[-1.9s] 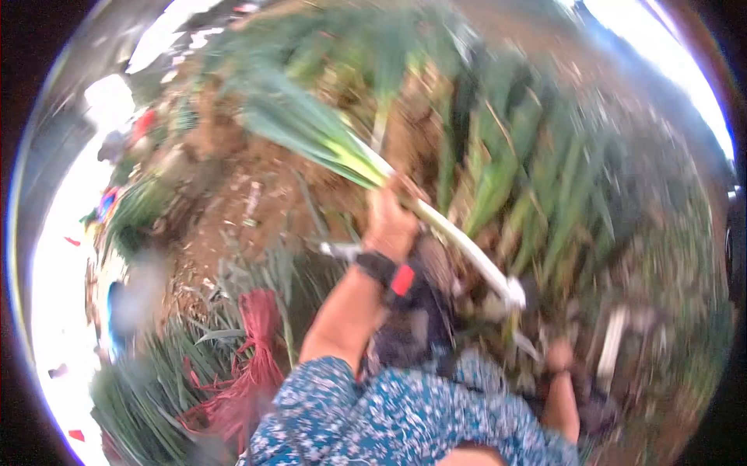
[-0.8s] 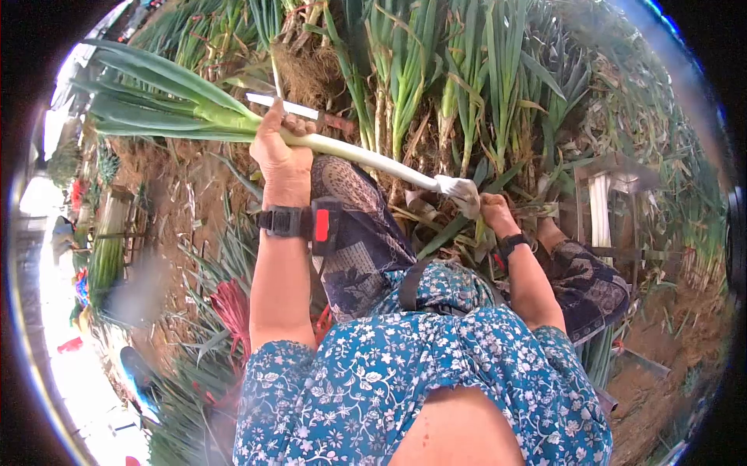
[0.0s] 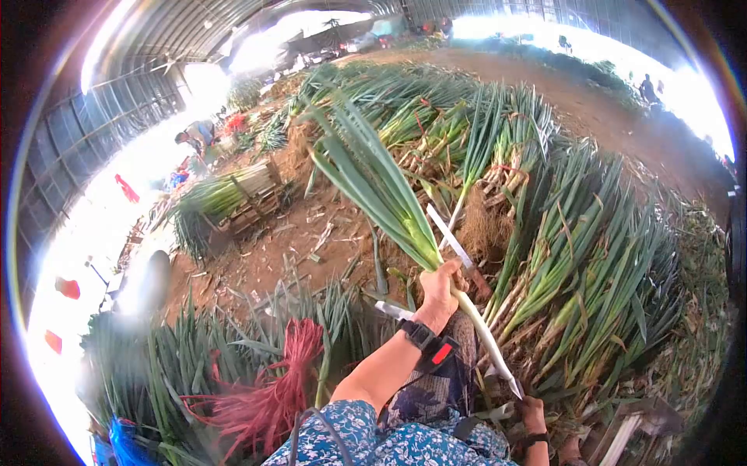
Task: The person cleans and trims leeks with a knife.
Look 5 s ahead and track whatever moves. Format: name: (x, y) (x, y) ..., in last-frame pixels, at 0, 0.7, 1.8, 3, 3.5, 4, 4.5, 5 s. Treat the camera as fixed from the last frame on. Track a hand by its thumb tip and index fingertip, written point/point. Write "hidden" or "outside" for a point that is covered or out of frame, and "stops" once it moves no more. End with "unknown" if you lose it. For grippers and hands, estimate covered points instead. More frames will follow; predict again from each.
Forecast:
leek with long white stalk: (449, 285) (469, 279) (559, 339) hidden hidden outside outside outside
left hand: (456, 260)/(456, 261) (485, 262)/(483, 264) (548, 334)/(545, 328) (598, 369)/(616, 343) (569, 410)/(573, 403) (550, 420)/(551, 414) (562, 391)/(563, 385) (537, 382)/(536, 380)
right hand: (521, 400)/(517, 401) (530, 369)/(543, 352) (552, 376)/(568, 351) unknown

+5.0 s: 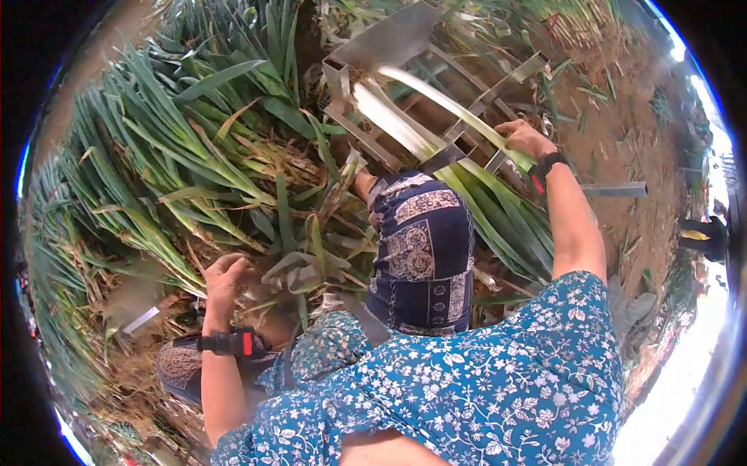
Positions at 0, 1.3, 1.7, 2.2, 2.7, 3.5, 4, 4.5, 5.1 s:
leek with long white stalk: (496, 140) (491, 131) (451, 169) (446, 168) (460, 173) (453, 165) hidden hidden hidden
left hand: (243, 260)/(245, 256) (281, 242)/(283, 238) (368, 161)/(370, 162) (418, 148)/(422, 154) (411, 158)/(416, 158) (409, 175)/(404, 169) (274, 149)/(279, 148) (101, 271)/(107, 258) (129, 265)/(132, 256)
right hand: (509, 141)/(495, 130) (506, 145)/(487, 127) (471, 183)/(458, 180) (468, 197)/(455, 192) (461, 213)/(444, 203) (456, 186)/(462, 160) (478, 196)/(470, 178) (453, 17)/(442, 0) (259, 248)/(258, 244)

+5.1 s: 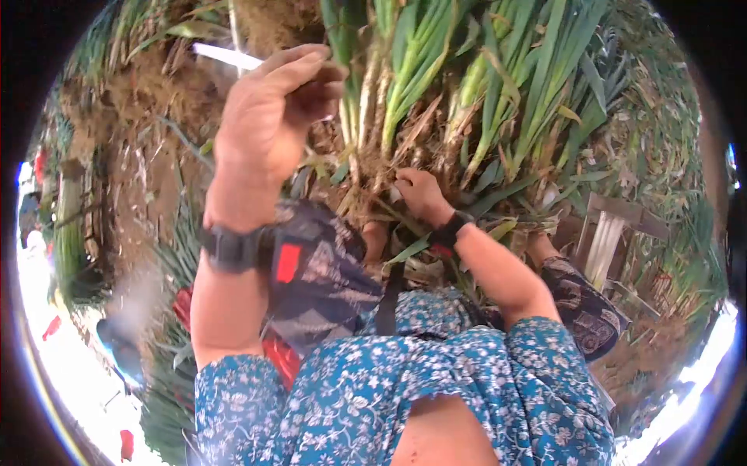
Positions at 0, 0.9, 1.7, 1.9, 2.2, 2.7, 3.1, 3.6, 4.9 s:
leek with green leaves: (490, 126) (505, 111) (530, 101) (594, 175) (505, 93) (631, 125) (674, 270) (708, 358) (711, 354)
left hand: (310, 60)/(325, 54) (363, 54)/(375, 51) (448, 86)/(437, 85) (472, 85)/(469, 79) (474, 49)/(461, 27) (503, 69)/(490, 22) (562, 117)/(557, 82) (623, 144)/(612, 123) (656, 193)/(640, 159)
right hand: (404, 180)/(404, 174) (474, 162)/(484, 157) (496, 101)/(490, 95) (488, 162)/(482, 157) (461, 267)/(458, 258) (479, 252)/(479, 241) (492, 231)/(473, 203) (518, 235)/(515, 217) (574, 262)/(586, 247)

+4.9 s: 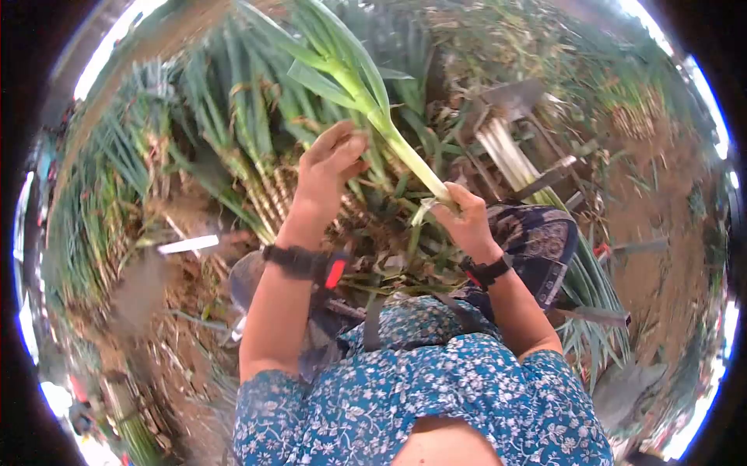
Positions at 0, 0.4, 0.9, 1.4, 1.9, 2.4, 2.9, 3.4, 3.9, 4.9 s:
leek with green leaves: (391, 134) (342, 164) (328, 181) (299, 189) (277, 207) (244, 240) (225, 226) (323, 103) (374, 70) (403, 76)
left hand: (356, 141)/(359, 131) (334, 152)/(335, 150) (324, 175)/(314, 164) (282, 177)/(292, 170) (251, 188)/(275, 183) (185, 210)/(221, 202) (242, 244)/(218, 231) (300, 90)/(290, 82) (360, 67)/(353, 55) (381, 72)/(370, 66)
right hand: (432, 207)/(438, 189) (386, 184)/(388, 164) (365, 175)/(355, 167) (333, 199)/(336, 197) (310, 242)/(315, 223) (357, 221)/(368, 222) (394, 244)/(387, 208) (465, 192)/(460, 196) (453, 229)/(457, 228) (599, 193)/(606, 177)

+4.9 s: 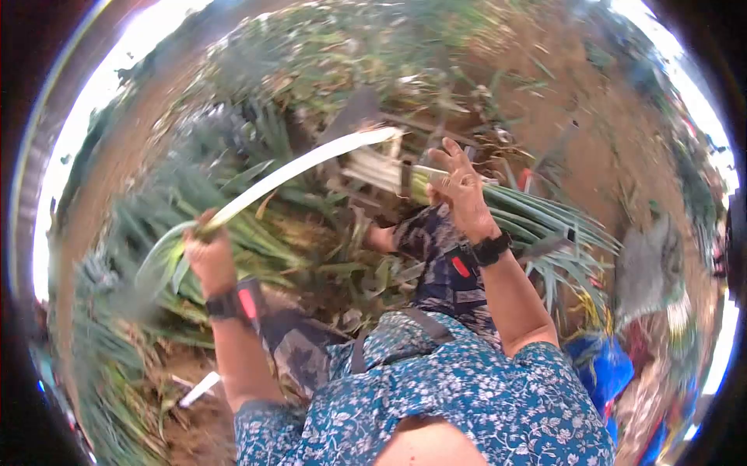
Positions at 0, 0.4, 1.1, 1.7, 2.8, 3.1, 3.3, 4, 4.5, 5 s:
leek with green leaves: (231, 210) (212, 259) (391, 153) (473, 135) hidden hidden hidden hidden hidden hidden
thick leek with green leaves: hidden hidden hidden hidden (220, 276) (220, 276) (220, 276) (226, 259) (222, 224) (222, 245)
left hand: (215, 221)/(207, 221) (174, 261)/(183, 258) (368, 231)/(367, 209) (288, 231)/(289, 223) (170, 340)/(172, 334) (166, 335)/(169, 329) (167, 324)/(170, 318) (179, 303)/(182, 298) (207, 272)/(211, 269) (214, 231)/(211, 226)
right hand: (434, 174)/(443, 146) (428, 185)/(430, 182) (366, 230)/(335, 216) (496, 137)/(491, 130) (291, 280)/(289, 275) (322, 271)/(319, 261) (288, 278)/(292, 275) (264, 298)/(266, 297) (285, 240)/(270, 216) (309, 278)/(305, 260)

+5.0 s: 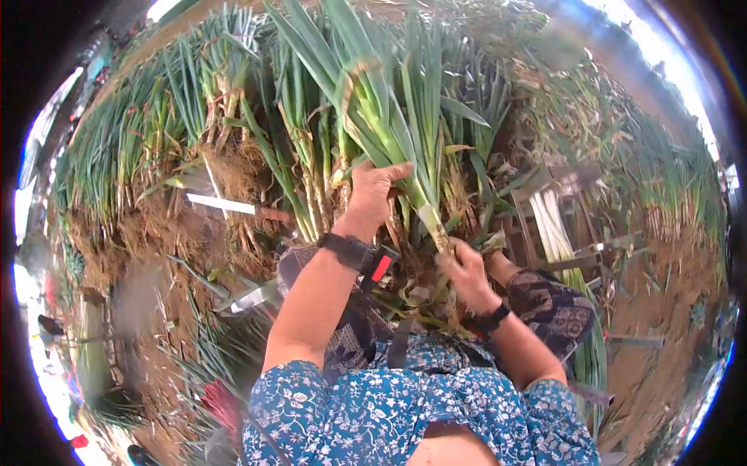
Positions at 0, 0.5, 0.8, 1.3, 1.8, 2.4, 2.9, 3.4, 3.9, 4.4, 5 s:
thick leek with green leaves: (409, 181) (354, 176) (331, 182) (360, 169) (415, 130) (353, 191) (347, 226) (248, 234) (228, 235) (232, 248) (280, 200)
left hand: (409, 163)/(403, 154) (349, 158)/(345, 145) (320, 171)/(315, 159) (354, 158)/(342, 143) (421, 322)/(446, 301) (355, 180)/(359, 173) (301, 173)/(341, 179) (187, 224)/(207, 211) (159, 244)/(180, 227) (163, 257)/(180, 237) (274, 185)/(256, 163)
right hand: (441, 260)/(443, 243) (417, 235)/(424, 227) (465, 276)/(463, 264) (393, 254)/(391, 246) (436, 213)/(437, 215) (384, 228)/(402, 208) (386, 244)/(388, 246) (467, 273)/(468, 273) (436, 261)/(437, 222) (476, 264)/(471, 257) (449, 249)/(451, 227)

